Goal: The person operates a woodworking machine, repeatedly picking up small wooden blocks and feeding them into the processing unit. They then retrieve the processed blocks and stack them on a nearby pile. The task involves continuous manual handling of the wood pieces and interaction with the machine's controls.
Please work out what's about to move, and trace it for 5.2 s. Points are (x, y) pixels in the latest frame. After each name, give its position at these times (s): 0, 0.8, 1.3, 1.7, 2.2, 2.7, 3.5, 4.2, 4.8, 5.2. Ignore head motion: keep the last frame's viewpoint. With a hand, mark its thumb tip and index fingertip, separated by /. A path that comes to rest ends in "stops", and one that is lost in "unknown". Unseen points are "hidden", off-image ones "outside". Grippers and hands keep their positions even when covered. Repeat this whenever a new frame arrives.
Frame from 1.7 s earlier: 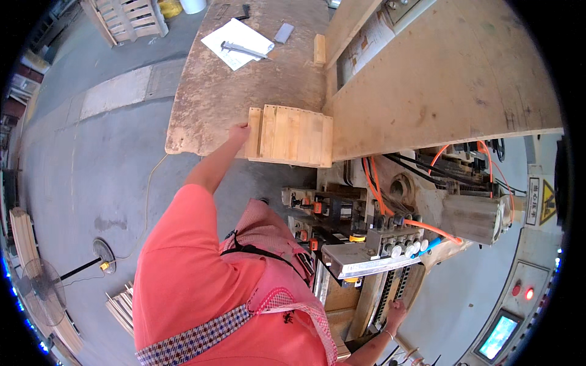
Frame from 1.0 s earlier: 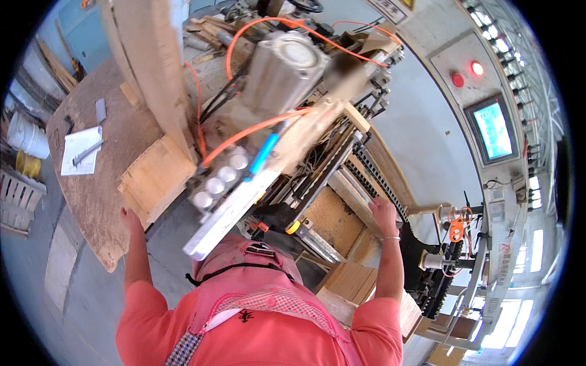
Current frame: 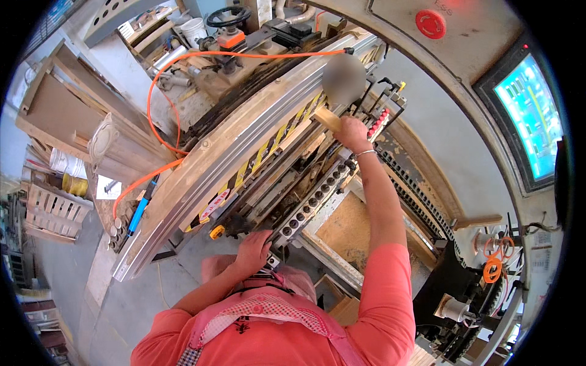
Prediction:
right hand: (337, 133)/(343, 125) (334, 139)/(343, 132) (328, 136)/(339, 130) stops

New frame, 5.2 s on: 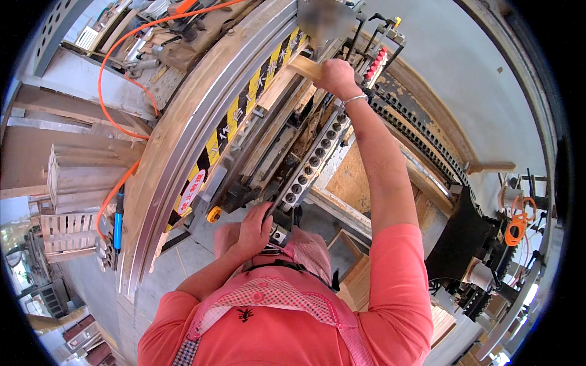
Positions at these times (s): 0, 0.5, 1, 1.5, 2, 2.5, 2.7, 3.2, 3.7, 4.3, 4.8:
small wooden block: (312, 71) (312, 72) (310, 72) (324, 74) (326, 75) (326, 75) (326, 75) (326, 75) (326, 75) (326, 75) (322, 67)
small wooden block: hidden hidden hidden hidden (347, 350) (347, 350) (347, 350) (349, 352) (347, 349) (362, 162) (316, 74)
left hand: (271, 219)/(270, 204) (271, 221)/(271, 205) (270, 222)/(269, 204) (266, 212)/(265, 194) (269, 202)/(272, 182) (268, 196)/(271, 176) (268, 196)/(271, 176) (273, 200)/(275, 180) (278, 206)/(279, 186) (274, 214)/(275, 194) (271, 220)/(272, 200)
right hand: (316, 84)/(326, 74) (317, 83)/(327, 76) (314, 83)/(324, 75) (310, 93)/(323, 81) (319, 302)/(324, 303) (339, 345)/(347, 348) (340, 346)/(347, 349) (344, 347)/(350, 349) (343, 346)/(352, 349) (371, 178)/(382, 160) (330, 87)/(336, 75)

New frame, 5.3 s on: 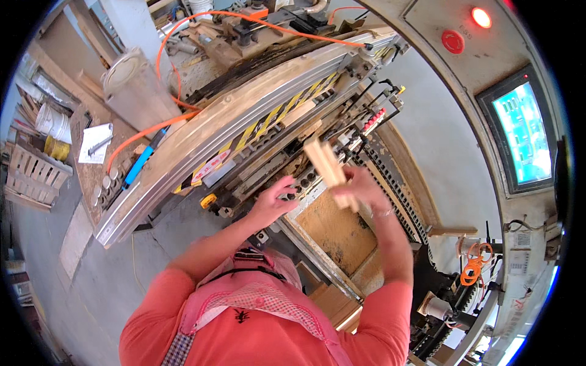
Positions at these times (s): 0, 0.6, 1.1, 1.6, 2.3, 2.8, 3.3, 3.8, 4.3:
small wooden block: (325, 170) (281, 221) (250, 204) (254, 217) (250, 218) (250, 218) (251, 218) (246, 216) (201, 232)
small wooden block: (339, 172) (304, 219) (342, 130) (330, 114) (336, 111) stops
left hand: (296, 203)/(293, 180) (286, 224)/(296, 205) (260, 207)/(262, 200) (258, 221)/(257, 211) (255, 221)/(256, 212) (255, 222)/(255, 214) (256, 222)/(256, 214) (253, 216)/(256, 211) (197, 224)/(203, 221)
right hand: (332, 192)/(334, 179) (302, 244)/(300, 220) (342, 153)/(354, 144) (333, 130)/(342, 122) (335, 125)/(347, 120) (328, 118)/(341, 114) (328, 116)/(341, 114) stops

